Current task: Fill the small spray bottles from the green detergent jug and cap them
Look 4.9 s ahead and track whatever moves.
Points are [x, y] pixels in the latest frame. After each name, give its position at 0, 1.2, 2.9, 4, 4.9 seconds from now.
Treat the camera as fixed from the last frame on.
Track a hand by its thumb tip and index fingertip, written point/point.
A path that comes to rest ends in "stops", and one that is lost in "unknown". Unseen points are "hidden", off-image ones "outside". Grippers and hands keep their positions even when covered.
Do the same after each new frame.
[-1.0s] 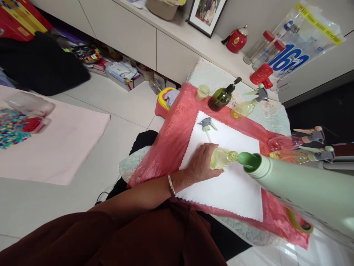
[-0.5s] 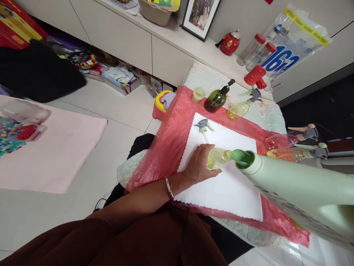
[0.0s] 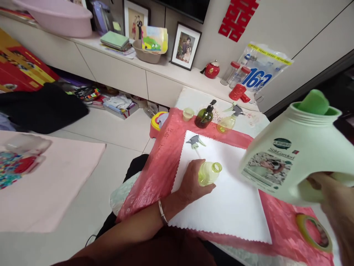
pale green detergent jug: [293, 155] [255, 150] stops
clear yellow spray bottle: [208, 173] [214, 178] stops
grey and green trigger spray head: [194, 141] [194, 141] hidden [236, 132] [224, 166]
left hand: [213, 186]/[205, 161] [217, 192]/[204, 161] unknown
right hand: [306, 167]/[313, 168] [260, 181]/[272, 177] [249, 186]/[246, 181] stops

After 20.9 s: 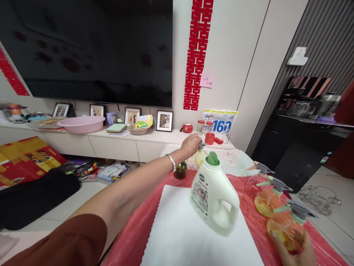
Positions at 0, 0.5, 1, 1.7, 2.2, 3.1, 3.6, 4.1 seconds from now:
clear yellow spray bottle: [200, 158] [172, 167] [158, 252] [165, 257] [169, 249] [167, 251] [171, 249] [171, 246]
grey and green trigger spray head: [200, 143] [173, 142] [164, 217] [170, 228] [177, 223] [173, 227] [172, 231] [176, 229]
left hand: [198, 144]/[201, 144] [170, 140]/[176, 135] [163, 209]/[170, 203] [172, 231]/[173, 211] [172, 262]/[164, 213] [184, 261]/[185, 249] outside/[178, 224] [184, 265]/[178, 227]

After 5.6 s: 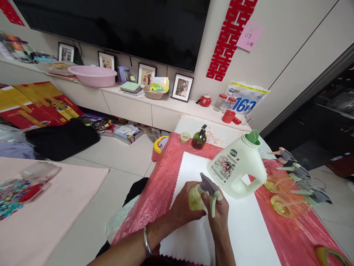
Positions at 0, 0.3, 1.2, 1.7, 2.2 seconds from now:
grey and green trigger spray head: [210, 187] [216, 184] [194, 165] [192, 169] [192, 169]
left hand: [205, 215]/[198, 185] [204, 216]/[198, 184] [207, 224]/[202, 189] stops
right hand: [204, 191]/[203, 183] [208, 190]/[206, 183] [197, 169]/[201, 166] [201, 172]/[203, 170] [257, 180]/[269, 173]

